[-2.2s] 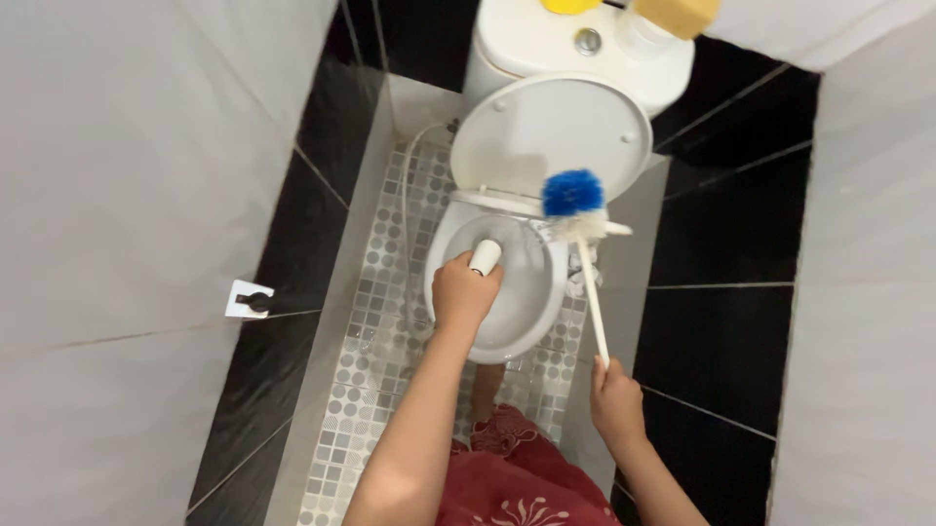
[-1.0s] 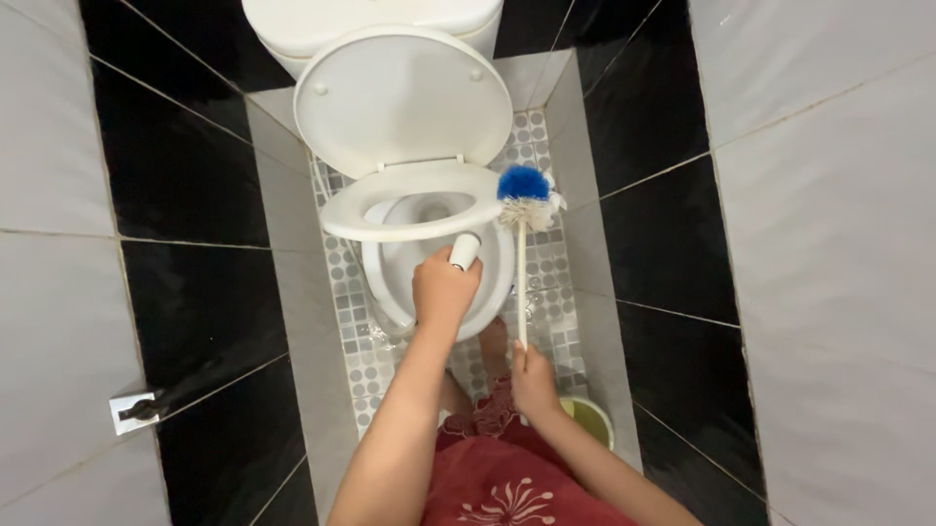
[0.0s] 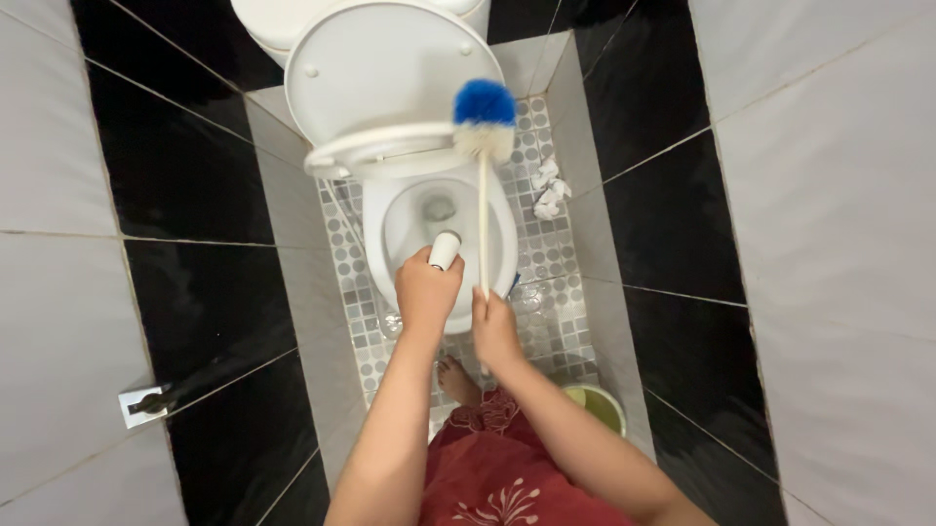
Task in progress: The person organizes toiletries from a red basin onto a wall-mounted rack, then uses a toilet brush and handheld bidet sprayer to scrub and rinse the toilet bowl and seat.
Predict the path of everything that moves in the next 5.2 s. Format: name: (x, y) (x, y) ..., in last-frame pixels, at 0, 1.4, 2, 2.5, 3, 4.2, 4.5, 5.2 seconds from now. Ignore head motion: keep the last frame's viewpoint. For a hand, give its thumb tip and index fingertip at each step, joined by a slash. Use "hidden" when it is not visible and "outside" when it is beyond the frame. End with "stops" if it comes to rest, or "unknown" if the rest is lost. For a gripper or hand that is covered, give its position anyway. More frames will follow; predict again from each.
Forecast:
toilet brush with blue and white bristles: (484, 178) (509, 220) (511, 230) (403, 218) (396, 242) (511, 354) (603, 265) (556, 165)
white handheld bidet sprayer: (443, 251) (433, 283) (403, 310) (337, 328) (337, 338) (395, 353) (399, 336) (378, 345)
white toilet seat: (395, 148) (395, 148) (395, 148) (395, 148) (395, 148) (395, 148) (395, 148) (414, 220)
left hand: (457, 255)/(445, 264) (439, 288)/(430, 295) (411, 312)/(401, 313) (349, 325)/(345, 334) (347, 335)/(342, 342) (404, 356)/(393, 356) (409, 337)/(401, 339) (391, 341)/(385, 341)
right hand: (477, 289)/(474, 304) (506, 275)/(510, 293) (519, 288)/(522, 311) (449, 263)/(464, 268) (438, 286)/(453, 297) (579, 379)/(590, 379) (604, 330)/(611, 349) (500, 226)/(512, 235)

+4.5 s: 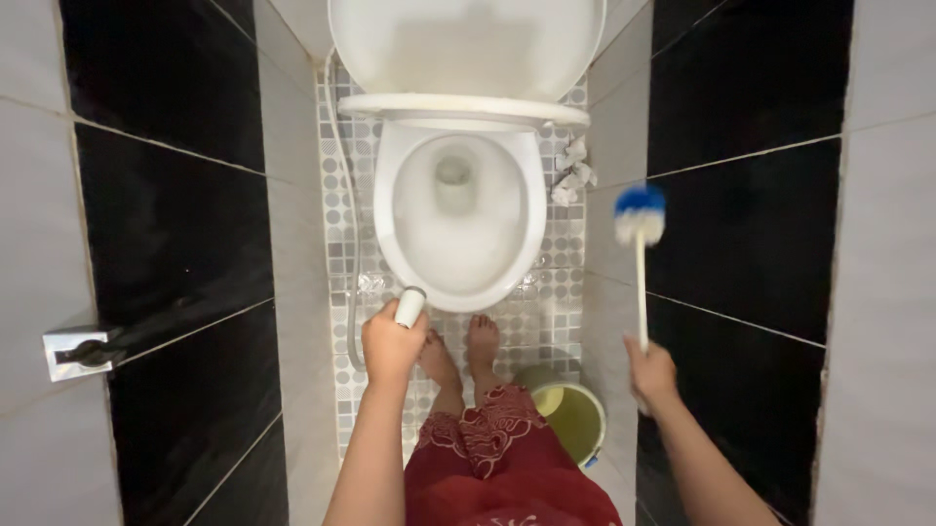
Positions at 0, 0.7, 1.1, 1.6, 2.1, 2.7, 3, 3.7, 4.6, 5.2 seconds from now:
toilet brush with blue and white bristles: (641, 266) (634, 143) (579, 244) (576, 241) (563, 192) (567, 221) (546, 193) (544, 269) (531, 277) (516, 306)
white handheld bidet sprayer: (409, 308) (385, 315) (408, 344) (424, 347) (430, 344) (461, 311) (493, 255) (530, 260) (494, 282) (494, 312)
white toilet seat: (462, 110) (459, 175) (454, 216) (451, 210) stops
left hand: (422, 311)/(410, 311) (401, 313)/(393, 311) (420, 342)/(411, 342) (438, 345)/(428, 335) (446, 344)/(436, 338) (470, 316)/(456, 313) (501, 268)/(484, 270) (533, 275)/(517, 271) (501, 293)/(485, 292) (498, 321)/(482, 317)
right hand: (629, 337)/(631, 358) (551, 201)/(558, 215) (515, 279)/(526, 299) (505, 271)/(516, 287) (495, 265)/(523, 274) (555, 283)/(549, 294) (536, 253)/(526, 271) (524, 320)/(511, 326) (505, 344)/(496, 349) (484, 367)/(483, 366)

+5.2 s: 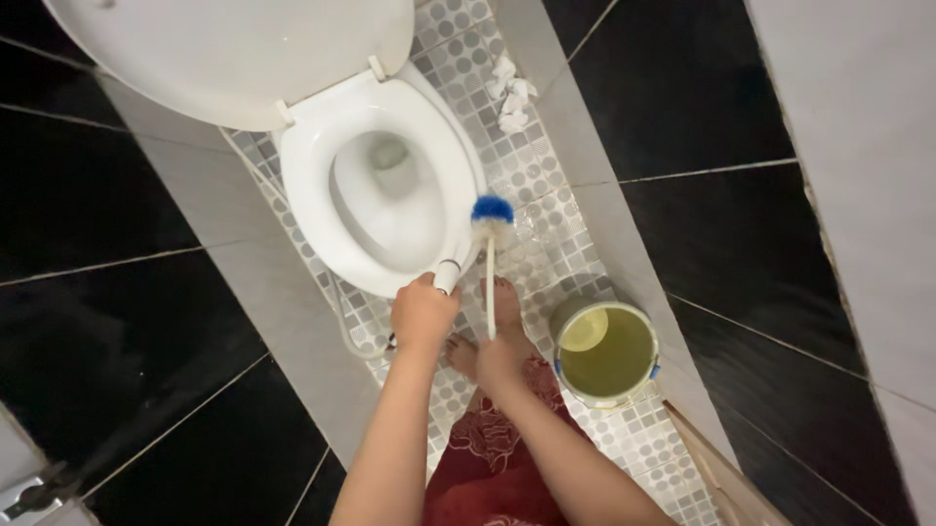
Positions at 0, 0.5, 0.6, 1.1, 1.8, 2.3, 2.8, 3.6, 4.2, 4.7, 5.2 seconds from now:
toilet brush with blue and white bristles: (491, 256) (489, 266) (485, 227) (485, 233) (485, 292) (483, 269) (498, 268) (373, 279) (462, 293) (457, 267) (417, 146)
white handheld bidet sprayer: (446, 278) (445, 290) (446, 294) (445, 299) (439, 305) (473, 301) (461, 308) (354, 377) (380, 351) (381, 339) (380, 323)
left hand: (452, 285)/(438, 288) (454, 301)/(439, 301) (453, 302)/(439, 303) (454, 308)/(439, 309) (449, 314)/(431, 314) (479, 309)/(466, 307) (468, 318)/(454, 313) (361, 373)/(350, 372) (388, 351)/(379, 353) (389, 336)/(381, 342) (386, 321)/(382, 328)
right hand: (483, 330)/(486, 329) (474, 355)/(474, 356) (476, 333)/(476, 337) (477, 344)/(480, 336) (469, 362)/(467, 369) (462, 348)/(471, 360) (494, 344)/(499, 343) (442, 264)/(454, 255) (524, 279)/(539, 264) (531, 298)/(552, 292) (491, 193)/(515, 193)

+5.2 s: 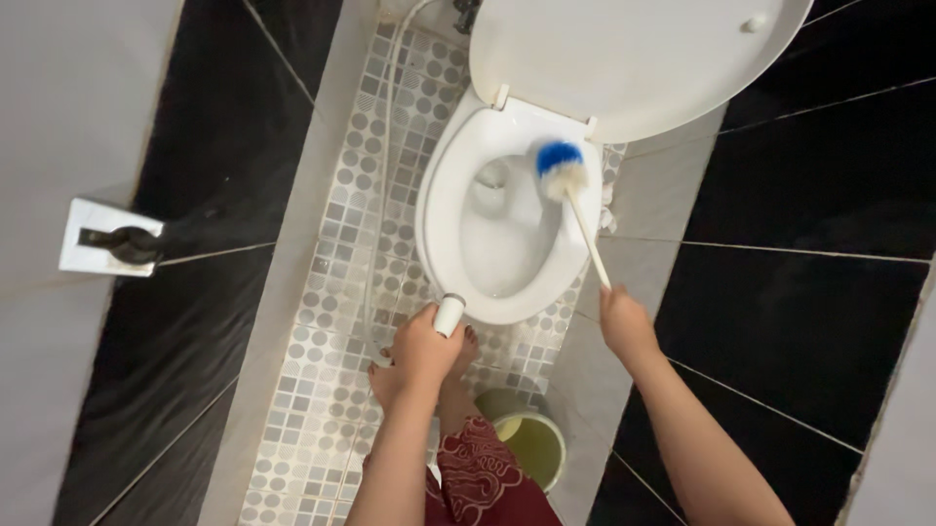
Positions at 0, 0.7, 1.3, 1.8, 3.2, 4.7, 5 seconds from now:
toilet brush with blue and white bristles: (573, 207) (540, 65) (547, 77) (599, 150) (508, 183) (508, 209) (493, 207)
white handheld bidet sprayer: (448, 316) (464, 268) (491, 119) (462, 206) (454, 277) stops
left hand: (458, 319)/(444, 320) (480, 269)/(462, 273) (508, 133)/(487, 143) (474, 215)/(459, 223) (465, 282)/(453, 284) (468, 277)/(454, 282) (463, 271)/(448, 275)
right hand: (602, 290)/(610, 302) (601, 169)/(619, 176) (634, 132)/(664, 139) (648, 229)/(665, 241) (516, 214)/(516, 213) (548, 259)/(539, 243) (526, 270)/(522, 247)

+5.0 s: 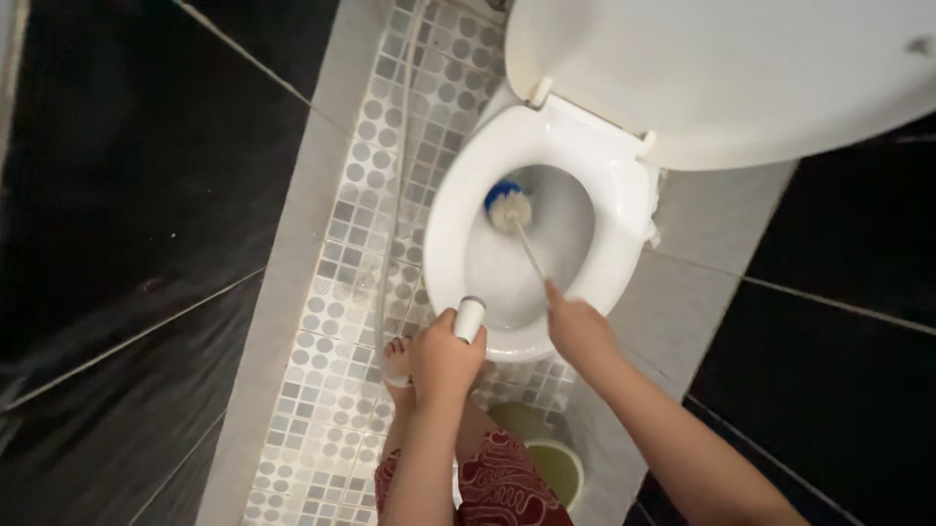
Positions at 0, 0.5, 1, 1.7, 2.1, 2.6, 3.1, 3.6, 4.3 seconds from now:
toilet brush with blue and white bristles: (521, 232) (488, 282) (505, 325) (529, 209) (585, 221) (585, 228) (563, 230) (554, 215) (499, 239)
white handheld bidet sprayer: (468, 320) (448, 320) (449, 330) (446, 341) (463, 308) (497, 283) (478, 294) (466, 315) (447, 335)
left hand: (480, 324)/(462, 325) (459, 329)/(444, 329) (461, 339)/(447, 334) (457, 343)/(442, 337) (476, 319)/(460, 318) (505, 296)/(485, 297) (486, 306)/(468, 307) (471, 332)/(454, 326) (452, 354)/(437, 346)
right hand: (555, 312)/(552, 282) (524, 378)/(520, 337) (563, 417)/(553, 378) (540, 244)/(541, 233) (599, 289)/(591, 275) (588, 296)/(589, 280) (561, 274)/(561, 263) (555, 264)/(561, 256) (506, 320)/(515, 301)

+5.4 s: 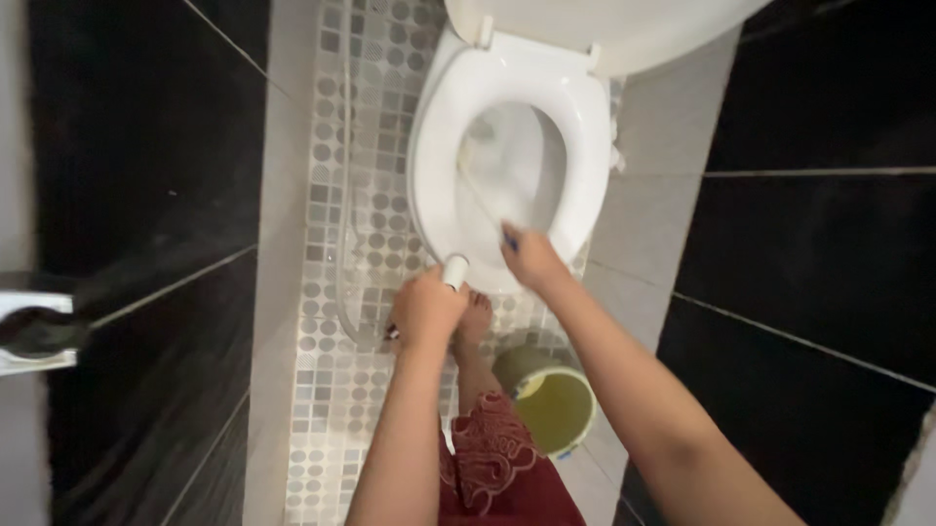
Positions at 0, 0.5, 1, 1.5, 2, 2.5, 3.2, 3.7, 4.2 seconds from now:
toilet brush with blue and white bristles: (477, 190) (477, 208) (476, 212) (475, 222) (480, 226) (495, 262) (490, 263) (513, 251) (536, 230)
white handheld bidet sprayer: (455, 272) (458, 267) (452, 267) (454, 259) (475, 286) (464, 276) (427, 264) (474, 287) (477, 288)
left hand: (464, 281)/(448, 280) (466, 280)/(449, 275) (464, 277)/(445, 273) (465, 270)/(447, 268) (483, 294)/(463, 295) (473, 286)/(456, 282) (444, 274)/(425, 272) (481, 298)/(464, 298) (484, 299)/(468, 300)
right hand: (504, 246)/(504, 225) (506, 274)/(509, 252) (502, 276)/(503, 255) (505, 286)/(504, 263) (520, 291)/(517, 273) (540, 320)/(540, 299) (527, 323)/(530, 305) (550, 322)/(554, 307) (573, 290)/(576, 291)

